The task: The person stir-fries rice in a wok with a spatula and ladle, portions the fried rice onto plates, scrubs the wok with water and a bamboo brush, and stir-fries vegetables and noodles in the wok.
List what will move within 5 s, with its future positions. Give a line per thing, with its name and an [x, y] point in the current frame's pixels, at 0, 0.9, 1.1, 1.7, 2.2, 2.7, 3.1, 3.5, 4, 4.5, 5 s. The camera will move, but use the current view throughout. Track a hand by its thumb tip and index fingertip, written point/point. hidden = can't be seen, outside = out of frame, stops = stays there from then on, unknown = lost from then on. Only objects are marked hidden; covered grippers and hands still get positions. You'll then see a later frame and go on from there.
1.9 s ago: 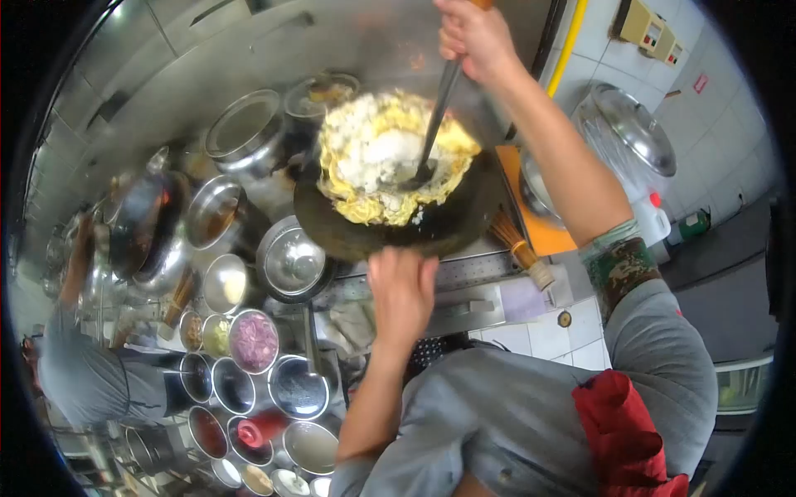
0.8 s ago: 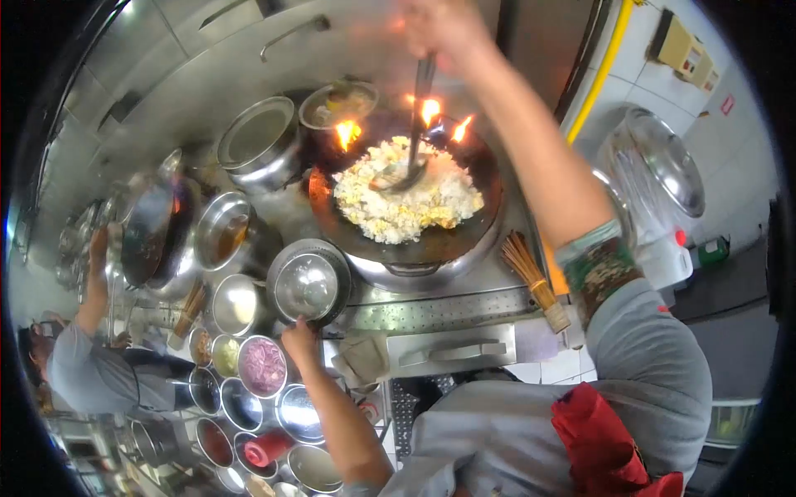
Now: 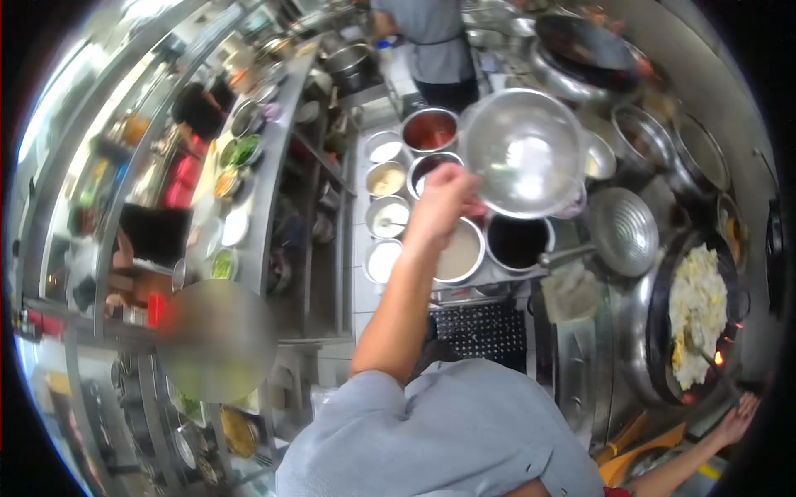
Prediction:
long metal ladle with wooden handle: [716, 370] [706, 366] [707, 354] [744, 340] hidden [747, 363] [748, 377] [750, 370] hidden [747, 352] [750, 347]
empty steel bowl: [522, 153] [231, 224] [231, 224] hidden hidden hidden hidden hidden hidden hidden hidden
small steel bowl for chopped greens: [224, 266] [224, 266] [226, 269] [311, 201] [623, 222] stops
left hand: [475, 178]/[473, 179] [222, 269]/[226, 277] [224, 285]/[229, 287] [289, 226]/[289, 222] [609, 223]/[608, 223] [681, 376]/[680, 362] [656, 374]/[661, 362] [649, 357]/[650, 347] [674, 348]/[680, 339] [667, 363]/[666, 356] [647, 356]/[647, 349]

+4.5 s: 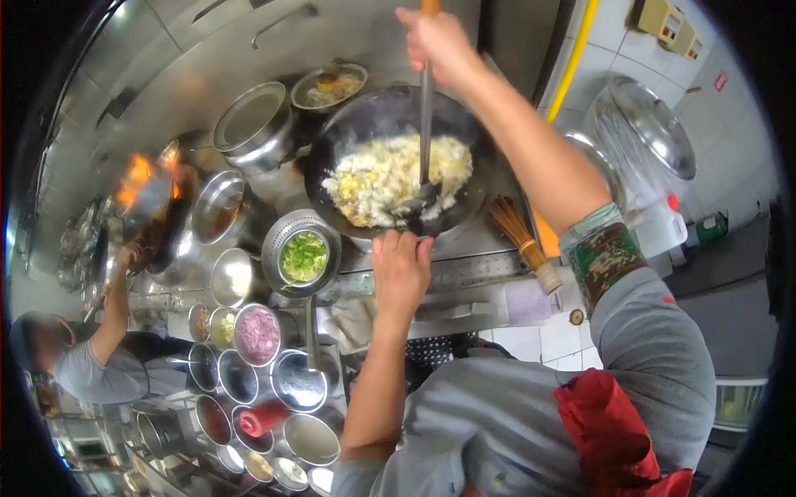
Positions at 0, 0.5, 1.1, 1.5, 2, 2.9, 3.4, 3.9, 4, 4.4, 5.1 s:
black wok: [398, 164] [403, 171] [396, 155] [396, 161] [403, 201] [393, 157] [401, 172] [404, 166] [404, 165] [396, 159] [395, 157]
long metal ladle with wooden handle: [427, 106] [412, 115] [437, 100] [419, 88] [441, 106] [417, 80] [439, 105] [413, 131] [411, 133] [451, 72] [391, 66]
left hand: [426, 244]/[417, 247] [420, 263]/[411, 266] [419, 227]/[410, 223] [419, 241]/[408, 236] [430, 302]/[419, 299] [421, 234]/[410, 221] [430, 244]/[421, 243] unknown
right hand: [399, 13]/[415, 26] [386, 26]/[408, 51] [426, 41]/[441, 59] [410, 17]/[423, 28] [439, 0]/[449, 22] [404, 9]/[421, 25] [415, 5]/[425, 22] unknown

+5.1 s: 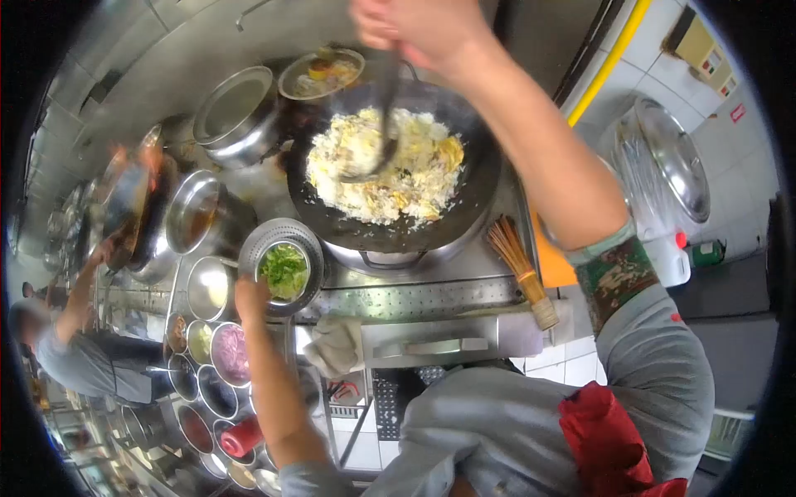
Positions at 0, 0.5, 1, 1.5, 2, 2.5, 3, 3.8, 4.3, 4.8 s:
black wok: [393, 169] [393, 169] [393, 169] [393, 169] [393, 169] [393, 169] [393, 169] [391, 210] [380, 161] [383, 197]
long metal ladle with wooden handle: [392, 77] [332, 120] [452, 101] [520, 9] [446, 100] [461, 110] [393, 157] [462, 114] [427, 94] [451, 124]
small steel bowl for chopped greens: [282, 271] [285, 269] [261, 227] [294, 133] [184, 463] outside hidden hidden hidden hidden
left hand: [263, 277]/[252, 277] [257, 277]/[255, 282] [236, 252]/[237, 261] [287, 169]/[282, 172] [214, 484]/[218, 484] outside [302, 450]/[281, 443] [413, 328]/[399, 327] [396, 263]/[384, 256] [402, 282]/[389, 284]
right hand: outside [271, 36]/[305, 56] [449, 4]/[471, 44] outside [477, 39]/[463, 38] [461, 64]/[446, 64] [364, 59]/[387, 98] outside/[495, 25] [434, 10]/[450, 37] outside

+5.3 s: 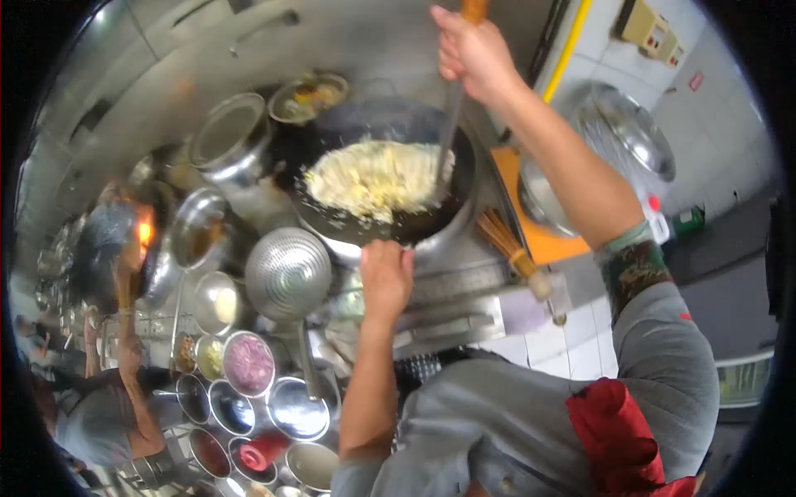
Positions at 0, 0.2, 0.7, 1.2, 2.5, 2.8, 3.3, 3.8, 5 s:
black wok: [377, 174] [380, 168] [380, 173] [386, 202] [391, 199] [382, 165] stops
long metal ladle with wooden handle: [453, 109] [448, 100] [392, 106] [447, 127] [465, 114] [466, 83] [381, 93] [367, 82] [451, 108]
red squeeze bottle: [262, 450] [262, 450] [262, 450] [262, 450] [262, 450] [262, 450] [262, 450] [261, 450] [331, 252]
left hand: [411, 253]/[400, 253] [410, 247]/[400, 244] [418, 257]/[405, 253] [415, 291]/[405, 295] [421, 299]/[412, 298] [408, 257]/[395, 242] [252, 452]/[225, 468] [268, 436]/[252, 459] [359, 268]/[324, 215]
right hand: [441, 8]/[455, 31] [452, 27]/[464, 56] [382, 18]/[397, 32] [450, 36]/[461, 63] [464, 31]/[477, 58] outside/[478, 20] [347, 25]/[368, 44] [305, 14]/[324, 32] [463, 44]/[471, 62]

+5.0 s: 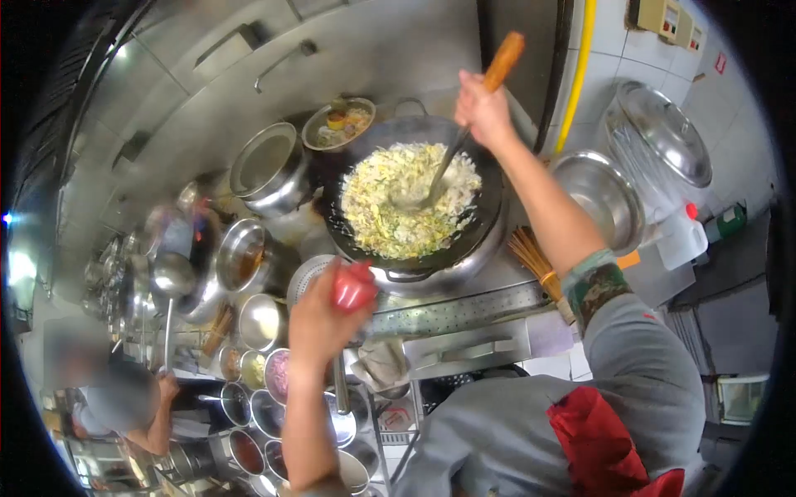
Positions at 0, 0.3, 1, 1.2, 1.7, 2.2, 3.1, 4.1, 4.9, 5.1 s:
long metal ladle with wooden handle: [458, 142] [511, 187] [524, 200] [525, 205] [517, 215] [516, 208] [395, 197] [440, 154] [432, 151] [439, 114]
red squeeze bottle: [348, 291] [333, 209] [305, 207] [275, 204] [253, 236] [290, 239] [266, 450] [287, 444] stops
left hand: [370, 307]/[339, 260] [377, 197]/[358, 171] [360, 186]/[335, 167] [325, 181]/[300, 164] [301, 209]/[290, 199] [335, 207]/[318, 193] [268, 438]/[244, 447] [442, 294]/[431, 295] [429, 286]/[421, 286] [430, 278]/[421, 276]
right hand: [461, 71]/[473, 89] [526, 136]/[528, 167] [544, 166]/[542, 196] [548, 170]/[546, 199] [540, 180]/[538, 210] [538, 172]/[536, 202] [379, 129]/[376, 135] [415, 43]/[421, 60] [401, 37]/[425, 61] [429, 38]/[447, 58]

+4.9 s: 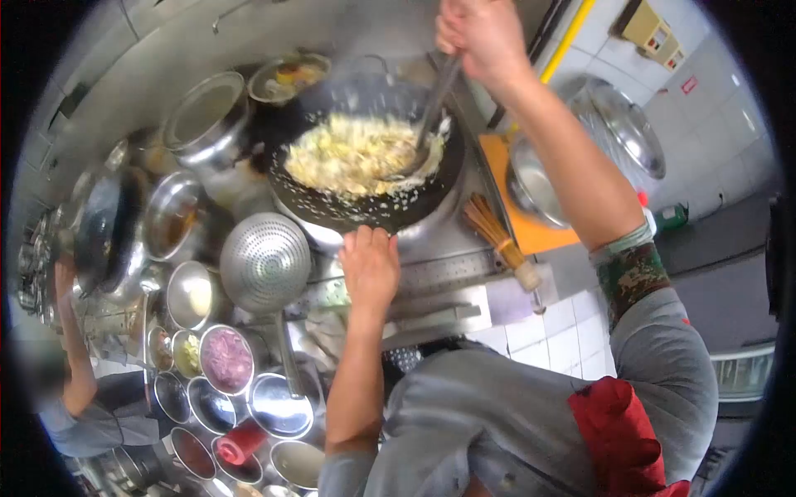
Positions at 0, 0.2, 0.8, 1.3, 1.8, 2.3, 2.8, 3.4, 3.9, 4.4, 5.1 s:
black wok: [366, 154] [364, 151] [374, 179] [373, 169] [365, 152] [375, 147] [382, 195] [365, 164] [378, 140] [382, 156] [368, 160]
long metal ladle with wooden handle: [443, 84] [446, 55] [428, 90] [421, 113] [439, 61] [398, 78] [453, 80] [467, 77] [435, 50] [436, 91] [437, 102]
left hand: [397, 243]/[388, 243] [396, 235]/[386, 233] [417, 253]/[403, 255] [411, 262]/[400, 260] [396, 235]/[386, 234] [404, 238]/[392, 230] [423, 300]/[411, 303] [402, 253]/[391, 253] [400, 242]/[388, 226] [411, 264]/[403, 267] [406, 253]/[393, 253]
right hand: outside outside/[470, 6] outside outside/[420, 17] outside outside/[416, 15] outside/[464, 2] outside outside outside/[431, 6] [431, 10]/[443, 40]

